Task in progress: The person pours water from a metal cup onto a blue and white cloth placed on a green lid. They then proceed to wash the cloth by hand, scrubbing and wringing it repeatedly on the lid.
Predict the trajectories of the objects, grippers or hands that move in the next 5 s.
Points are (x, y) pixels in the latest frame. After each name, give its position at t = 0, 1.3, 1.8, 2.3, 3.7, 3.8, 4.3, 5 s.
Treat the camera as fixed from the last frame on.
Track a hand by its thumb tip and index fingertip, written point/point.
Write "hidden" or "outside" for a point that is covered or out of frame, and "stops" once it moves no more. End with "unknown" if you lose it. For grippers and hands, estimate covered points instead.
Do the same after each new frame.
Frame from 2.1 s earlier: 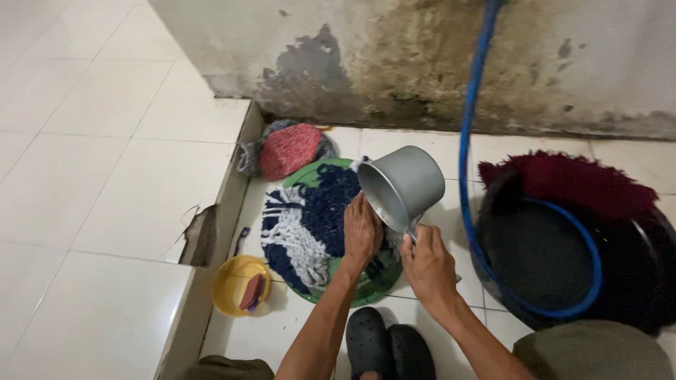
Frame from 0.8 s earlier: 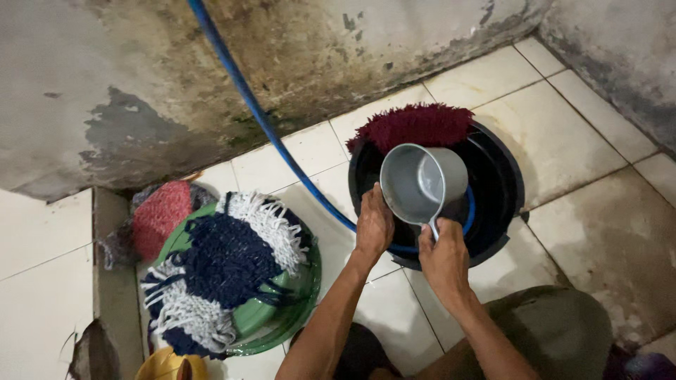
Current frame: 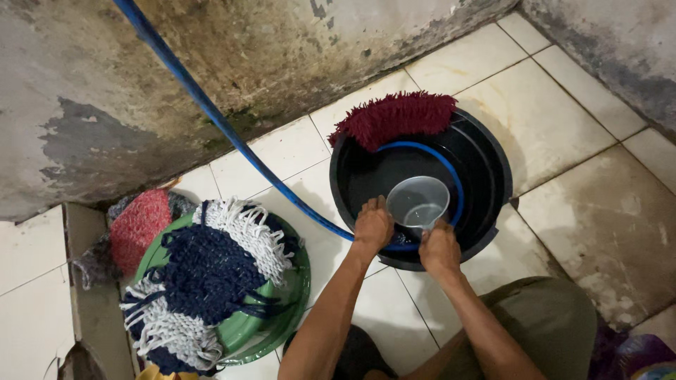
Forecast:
grey water dipper with handle: (418, 205) (397, 206) stops
blue and white knitted cloth: (208, 277) (208, 277) (212, 268) (219, 264) (225, 267) (225, 266) (227, 268) (231, 265)
left hand: (389, 216)/(380, 197) (268, 244)/(261, 226) (211, 295)/(185, 282) (222, 301)/(179, 285) (213, 291)/(180, 279) (214, 293)/(187, 283) (213, 291)/(186, 274) (220, 284)/(199, 279)
right hand: (424, 233)/(435, 223) (288, 252)/(287, 231) (238, 298)/(223, 266) (235, 292)/(210, 264) (223, 289)/(219, 263) (224, 289)/(218, 264) (220, 288)/(203, 260) (221, 285)/(216, 262)

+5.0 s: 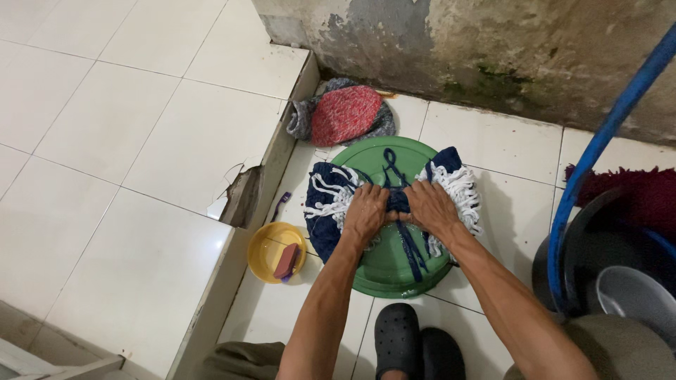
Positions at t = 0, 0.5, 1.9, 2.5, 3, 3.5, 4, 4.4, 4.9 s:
left hand: (397, 215)/(384, 197) (397, 216)/(386, 192) (394, 214)/(385, 192) (381, 204)/(372, 185) (374, 200)/(373, 178) (384, 201)/(380, 182) (381, 201)/(381, 181) (418, 228)/(411, 175) (410, 203)/(403, 172)
right hand: (399, 217)/(411, 196) (405, 217)/(408, 187) (404, 216)/(418, 186) (400, 234)/(418, 177) (390, 217)/(401, 178) (394, 209)/(402, 184) (393, 215)/(408, 176) (413, 231)/(419, 180) (412, 216)/(422, 170)

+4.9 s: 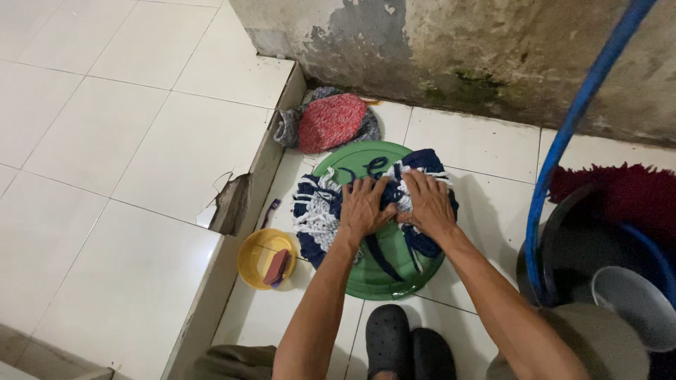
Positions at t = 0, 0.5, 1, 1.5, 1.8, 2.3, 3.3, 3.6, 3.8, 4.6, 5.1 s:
blue and white knitted cloth: (378, 204) (375, 202) (377, 205) (378, 203) (372, 203) (367, 208) (369, 208) (367, 209) (363, 208) stops
left hand: (395, 207)/(387, 177) (394, 199)/(382, 183) (393, 198)/(381, 187) (391, 202)/(385, 182) (383, 202)/(378, 184) (401, 212)/(390, 173) (395, 201)/(389, 184) (389, 198)/(387, 187) (388, 201)/(382, 192) (395, 209)/(390, 186) (391, 202)/(388, 190)
right hand: (398, 219)/(405, 174) (391, 212)/(398, 173) (402, 205)/(403, 182) (392, 219)/(411, 173) (395, 234)/(407, 173) (401, 215)/(402, 185) (394, 223)/(405, 177) (405, 241)/(409, 182) (407, 228)/(407, 176) (407, 221)/(409, 177) (407, 218)/(409, 186)

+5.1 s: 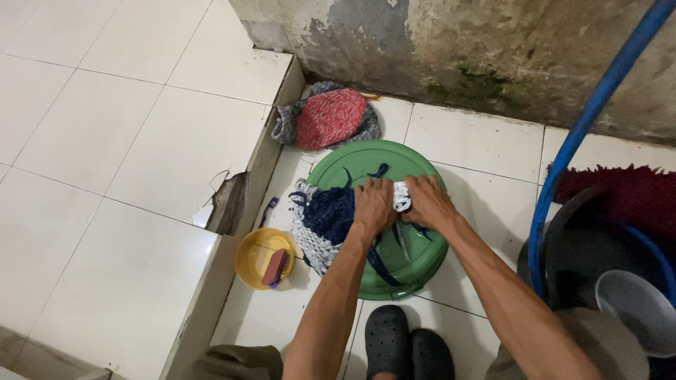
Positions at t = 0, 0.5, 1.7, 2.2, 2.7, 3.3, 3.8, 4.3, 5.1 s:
left hand: (390, 202)/(388, 190) (389, 206)/(389, 186) (402, 216)/(397, 188) (399, 204)/(397, 183) (399, 205)/(396, 187) (401, 207)/(398, 181) (387, 220)/(380, 183) (392, 216)/(381, 195) (378, 230)/(371, 191)
right hand: (406, 219)/(409, 186) (412, 230)/(410, 171) (415, 216)/(409, 188) (413, 209)/(407, 185) (414, 214)/(408, 187) (414, 211)/(408, 185) (399, 226)/(380, 179) (398, 217)/(394, 192) (398, 218)/(392, 189)

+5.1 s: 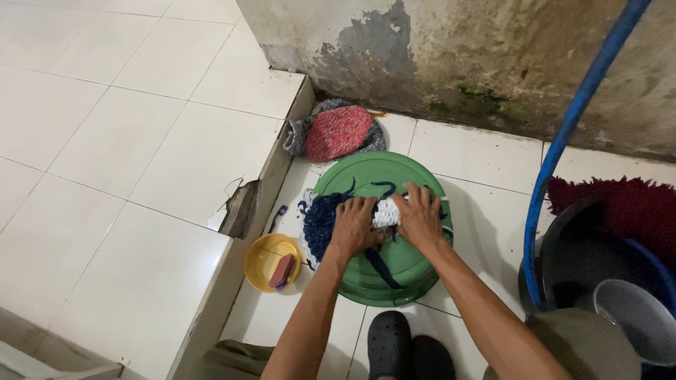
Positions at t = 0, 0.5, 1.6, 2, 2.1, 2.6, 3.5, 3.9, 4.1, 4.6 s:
blue and white knitted cloth: (369, 218) (370, 217) (369, 219) (371, 216) (374, 212) (377, 213) (381, 215) stops
left hand: (382, 236)/(375, 197) (372, 216)/(373, 206) (371, 234)/(363, 202) (366, 227)/(363, 203) (369, 221)/(363, 200) (375, 207)/(375, 198) (383, 228)/(376, 201) (371, 227)/(369, 203) (374, 207)/(373, 204) (373, 208)/(372, 207)

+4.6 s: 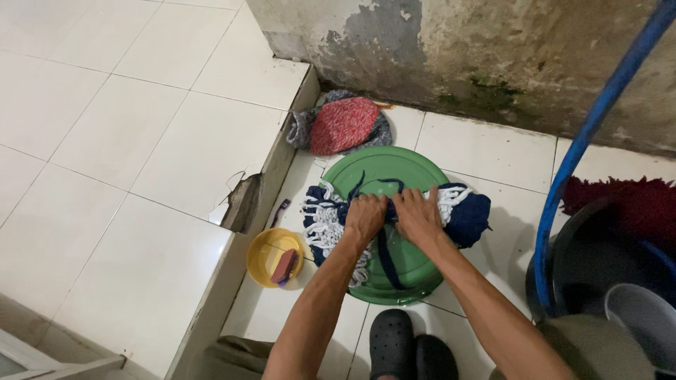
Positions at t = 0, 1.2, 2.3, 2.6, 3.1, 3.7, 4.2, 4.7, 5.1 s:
left hand: (379, 205)/(378, 204) (364, 205)/(365, 200) (378, 231)/(368, 197) (379, 222)/(374, 203) (380, 226)/(375, 202) (368, 223)/(363, 202) (373, 210)/(369, 197) (377, 224)/(373, 191) (380, 240)/(367, 195)
right hand: (399, 225)/(398, 200) (401, 220)/(400, 192) (405, 222)/(402, 195) (392, 228)/(386, 200) (393, 223)/(391, 203) (394, 215)/(389, 188) (383, 219)/(384, 196) (387, 217)/(388, 193) (393, 216)/(394, 191)

